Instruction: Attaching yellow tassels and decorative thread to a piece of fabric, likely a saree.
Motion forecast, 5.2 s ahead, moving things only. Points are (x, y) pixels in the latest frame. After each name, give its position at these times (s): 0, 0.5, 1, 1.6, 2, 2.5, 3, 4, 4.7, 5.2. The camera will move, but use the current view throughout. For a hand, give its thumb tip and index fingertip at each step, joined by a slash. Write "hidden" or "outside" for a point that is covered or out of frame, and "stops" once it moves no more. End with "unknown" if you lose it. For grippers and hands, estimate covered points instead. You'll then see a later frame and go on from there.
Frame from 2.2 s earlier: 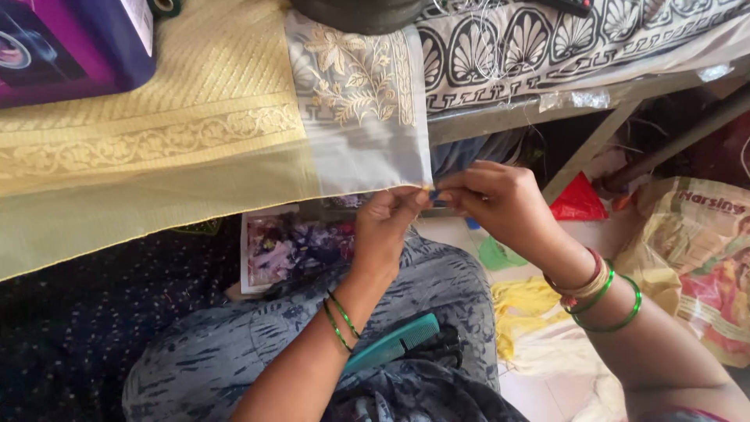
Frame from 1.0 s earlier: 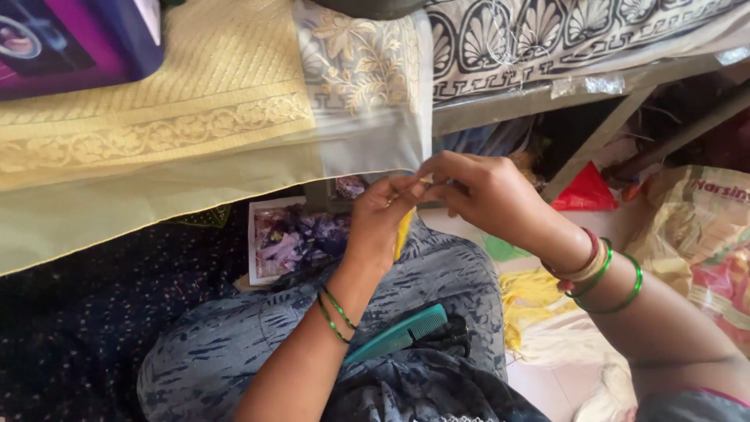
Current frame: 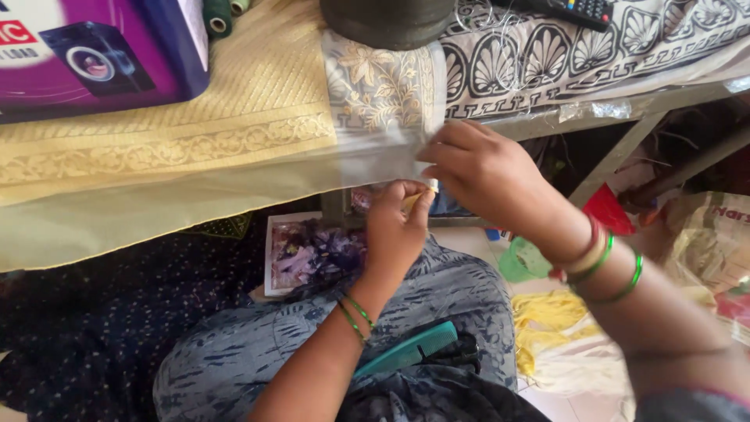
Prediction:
long yellow thread bundle: (411, 203) (437, 195) (430, 234) (431, 215) (423, 226) (413, 239) (420, 227) (436, 203) (417, 223) (422, 235)
left hand: (429, 195)/(427, 193) (438, 200)/(430, 197) (432, 202)/(425, 206) (428, 206)/(421, 203) (441, 213)/(438, 208) (424, 210)/(423, 208) (426, 212)/(425, 205) (444, 232)/(437, 219) (418, 198)/(414, 192) (413, 201)/(409, 204)
right hand: (435, 180)/(431, 167) (450, 192)/(445, 193) (445, 195)/(443, 197) (441, 200)/(439, 200) (451, 215)/(451, 207) (437, 206)/(430, 192) (442, 205)/(435, 194) (448, 216)/(449, 210) (459, 196)/(448, 188) (459, 208)/(443, 199)

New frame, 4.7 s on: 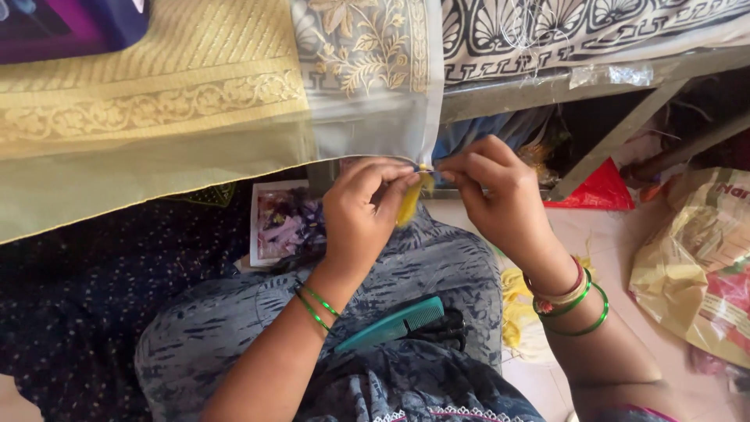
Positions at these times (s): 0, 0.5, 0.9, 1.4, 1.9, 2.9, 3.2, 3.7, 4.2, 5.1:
yellow and grey embroidered saree: (226, 103) (222, 106) (222, 105) (216, 108) (213, 108) (222, 114) (222, 112) (248, 132) (230, 100) (219, 93)
long yellow thread bundle: (409, 204) (415, 216) (402, 199) (406, 223) (387, 197) (421, 201) (414, 215) (399, 162) (411, 187) (406, 178)
black-handled scissors: (442, 328) (442, 328) (442, 328) (442, 328) (442, 328) (442, 328) (442, 328) (442, 328) (511, 337) (518, 236)
left hand: (411, 176)/(406, 170) (407, 178)/(402, 182) (430, 194)/(429, 183) (399, 185)/(400, 181) (416, 190)/(411, 185) (409, 173)/(404, 178) (404, 179)/(397, 180) (394, 167)/(393, 164) (406, 176)/(401, 173) (392, 155)/(397, 149)
right hand: (457, 174)/(445, 165) (457, 187)/(439, 177) (450, 189)/(445, 186) (417, 189)/(408, 177) (440, 186)/(434, 174) (456, 184)/(464, 185) (448, 190)/(453, 188) (460, 294)/(455, 290) (538, 357)/(523, 349) (524, 280)/(538, 271)

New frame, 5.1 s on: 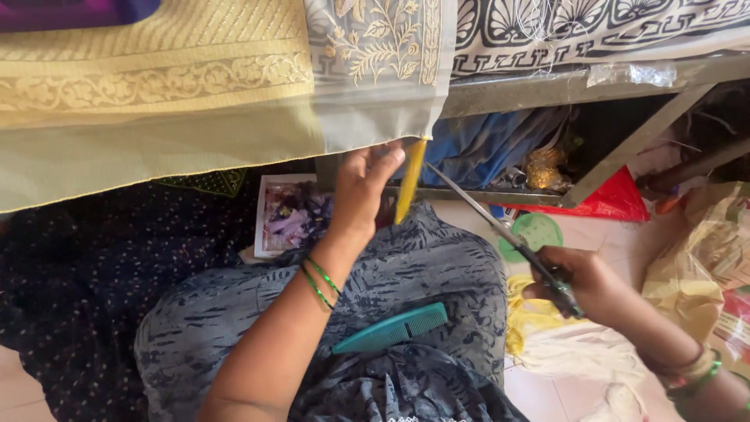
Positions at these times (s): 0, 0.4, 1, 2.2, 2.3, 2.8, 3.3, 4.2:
yellow and grey embroidered saree: (229, 88) (232, 93) (238, 86) (243, 115) (243, 115) (243, 115) (243, 115) (222, 105)
long yellow thread bundle: (410, 183) (423, 160) (417, 181) (313, 272) (326, 243) (371, 246) (530, 237) (439, 229)
black-handled scissors: (521, 249) (546, 216) (493, 182) (452, 347) stops
small yellow tassel: hidden hidden hidden (433, 166) (433, 166) (433, 166) (433, 166) (443, 193)
left hand: (398, 159)/(403, 154) (426, 156)/(433, 154) (420, 172)/(427, 171) (272, 309)/(285, 301) (290, 282)/(292, 264) (382, 253)/(366, 210) (391, 234)/(384, 219) (413, 184)/(414, 166)
right hand: (526, 295)/(540, 286) (555, 274)/(581, 244) (526, 228)/(532, 188) (366, 239)/(350, 231) (382, 216)/(367, 205) (369, 236)/(369, 225) (537, 200)/(542, 191) (432, 187)/(431, 184)

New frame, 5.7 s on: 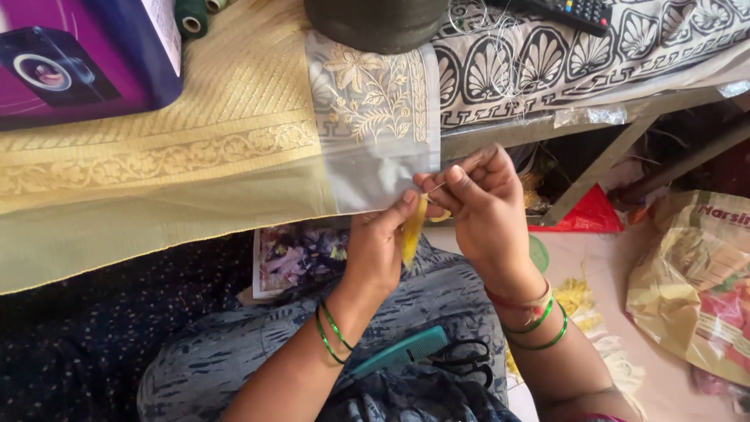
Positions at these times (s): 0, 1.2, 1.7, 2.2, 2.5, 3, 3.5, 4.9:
yellow and grey embroidered saree: (234, 150) (238, 147) (236, 147) (223, 152) (225, 154) (227, 143) (232, 142) (224, 137)
long yellow thread bundle: (412, 230) (486, 135) (441, 268) (406, 215) (413, 242) (424, 242) (438, 229) (406, 192)
small yellow tassel: hidden (416, 213) (434, 207) (435, 205) (435, 203) (433, 203) hidden (417, 197)
thin metal needle: (437, 186) (581, 64) hidden hidden hidden hidden hidden hidden
left hand: (410, 193)/(423, 187) (412, 191)/(427, 190) (417, 205)/(420, 195) (402, 215)/(411, 209) (395, 209)/(394, 198) (411, 189)/(416, 178) (410, 199)/(418, 185) (405, 200)/(404, 194)
right hand: (454, 170)/(463, 171) (618, 34)/(612, 51) (508, 310)/(499, 316) (424, 193)/(405, 195) (417, 199)/(407, 203) (433, 231)/(415, 243) (459, 239)/(440, 260) (424, 183)/(405, 180)

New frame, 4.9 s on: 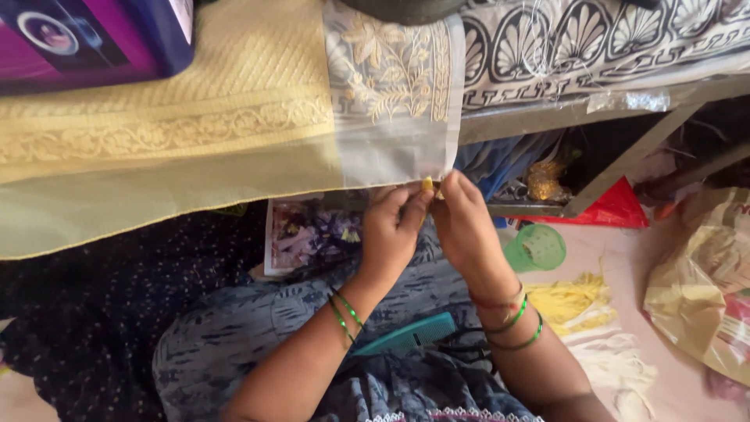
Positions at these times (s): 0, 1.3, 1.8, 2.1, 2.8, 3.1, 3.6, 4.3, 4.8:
yellow and grey embroidered saree: (246, 122) (245, 125) (248, 121) (251, 128) (254, 130) (258, 123) (263, 126) stops
long yellow thread bundle: (428, 188) (420, 214) (427, 221) (431, 225) (435, 246) (437, 258) hidden hidden hidden
thin metal needle: hidden hidden hidden hidden (402, 211) (415, 211) (434, 211) (412, 231) hidden
left hand: (426, 196)/(426, 189) (429, 183)/(436, 181) (433, 185)/(439, 183) (436, 190)/(445, 190) (427, 188)/(440, 191) (437, 198)/(451, 198) (443, 192)/(455, 197) (436, 185)/(451, 192) (440, 193)/(450, 195)
right hand: (447, 179)/(428, 175) (601, 68)/(602, 67) (596, 65)/(599, 72) (472, 223)/(470, 220) (610, 268)/(611, 273) (438, 255)/(420, 215) (464, 248)/(472, 227) (512, 252)/(518, 233) (492, 235)/(490, 224)

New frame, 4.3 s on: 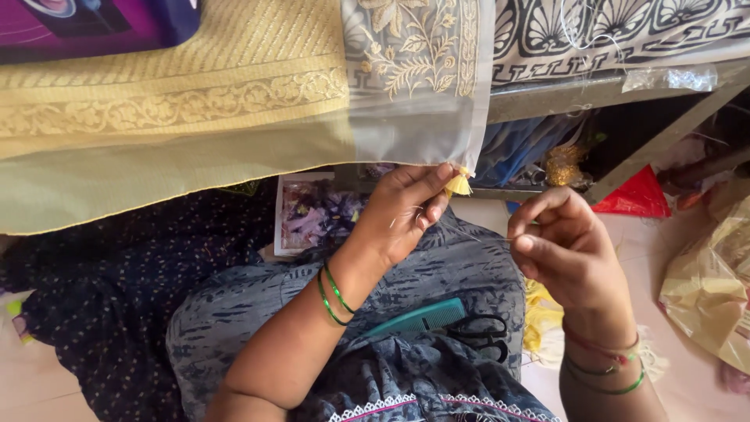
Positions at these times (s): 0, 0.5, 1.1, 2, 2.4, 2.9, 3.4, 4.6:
yellow and grey embroidered saree: (264, 96) (269, 97) (261, 100) (262, 100) (258, 100) (254, 102) (253, 105) (251, 110)
long yellow thread bundle: hidden hidden hidden (422, 216) (405, 224) (390, 196) (415, 216) (411, 213)
thin metal needle: (417, 215) hidden hidden hidden (436, 192) (412, 213) hidden hidden
left hand: (444, 167)/(459, 175) (448, 175)/(457, 178) (438, 182)/(445, 183) (434, 184)/(440, 185) (425, 184)/(429, 181) (420, 174)/(418, 173) (427, 187)/(433, 187) (428, 181)/(429, 179)
right hand: (521, 239)/(529, 219) (503, 220)/(501, 209) (436, 182)/(421, 173) (455, 190)/(452, 176) (471, 217)/(448, 209) (424, 156)/(419, 146) (446, 196)/(444, 182) (442, 166)/(445, 161)

